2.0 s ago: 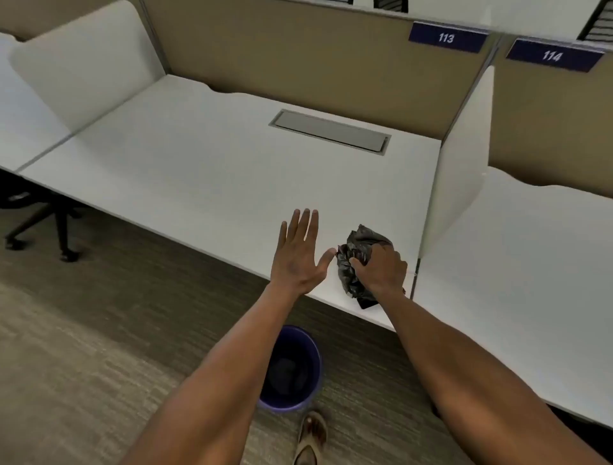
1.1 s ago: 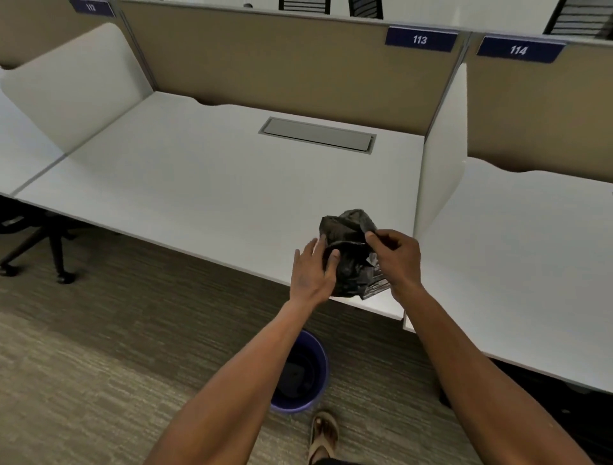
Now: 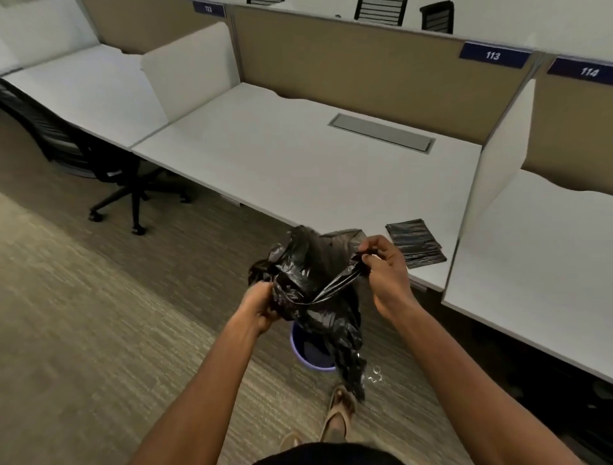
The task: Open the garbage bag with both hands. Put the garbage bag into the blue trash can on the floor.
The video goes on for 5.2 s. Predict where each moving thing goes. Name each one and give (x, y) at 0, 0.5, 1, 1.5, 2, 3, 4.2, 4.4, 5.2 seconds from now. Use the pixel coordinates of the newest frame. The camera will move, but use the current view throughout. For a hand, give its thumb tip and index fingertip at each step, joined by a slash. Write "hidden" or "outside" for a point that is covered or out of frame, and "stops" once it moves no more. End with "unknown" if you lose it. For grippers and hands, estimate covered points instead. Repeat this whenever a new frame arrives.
black garbage bag: (316, 285) (324, 234) (312, 324) (335, 279) (353, 346) (333, 323) (333, 337) (329, 336) (326, 325)
left hand: (284, 287)/(293, 284) (277, 257)/(270, 212) (250, 331)/(255, 311) (262, 253)/(267, 256) (283, 333)/(285, 338) (286, 318)/(291, 318) (290, 341)/(294, 343) (293, 333)/(295, 338) (285, 331)/(292, 327)
right hand: (365, 261)/(357, 252) (383, 240)/(389, 216) (373, 311)/(377, 291) (396, 265)/(406, 236) (395, 312)/(389, 294) (363, 313)/(362, 281) (358, 327)/(364, 312) (343, 316)/(345, 301) (322, 306)/(318, 296)

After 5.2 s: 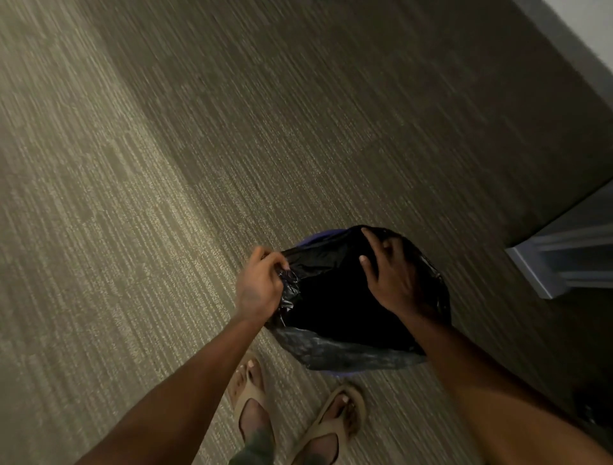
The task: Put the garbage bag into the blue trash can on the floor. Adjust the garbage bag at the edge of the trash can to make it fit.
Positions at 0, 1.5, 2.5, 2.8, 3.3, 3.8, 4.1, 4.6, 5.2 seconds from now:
black garbage bag: (352, 299) (341, 291) (340, 297) stops
left hand: (268, 269)/(285, 269) (277, 311)/(274, 291) (296, 363)/(302, 328) (280, 388)/(291, 365) (272, 401)/(286, 369) (265, 323)/(271, 314) (293, 307)/(288, 302) (291, 303)/(282, 294) (276, 285)/(248, 277)
right hand: (365, 256)/(368, 231) (388, 288)/(409, 263) (377, 326)/(405, 301) (381, 389)/(378, 380) (384, 402)/(375, 388) (402, 365)/(400, 358) (403, 326)/(393, 327) (411, 325)/(404, 324) (405, 309)/(417, 311)

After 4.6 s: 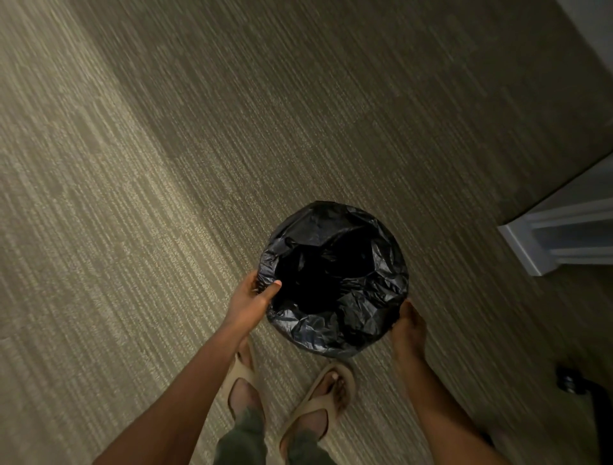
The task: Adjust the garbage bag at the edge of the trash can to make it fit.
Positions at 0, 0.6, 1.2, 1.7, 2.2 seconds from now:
black garbage bag: (333, 278) (333, 276) (334, 261) (337, 176) (333, 118)
blue trash can: (333, 281) (333, 281) (337, 261) (335, 167) (331, 108)
left hand: (280, 280)/(270, 271) (264, 261)/(234, 253) (281, 288)/(268, 283) (285, 192)/(278, 185) (276, 134)/(274, 133)
right hand: (404, 302)/(396, 301) (398, 286)/(410, 288) (384, 301)/(385, 294) (383, 220)/(382, 217) (371, 164)/(370, 162)

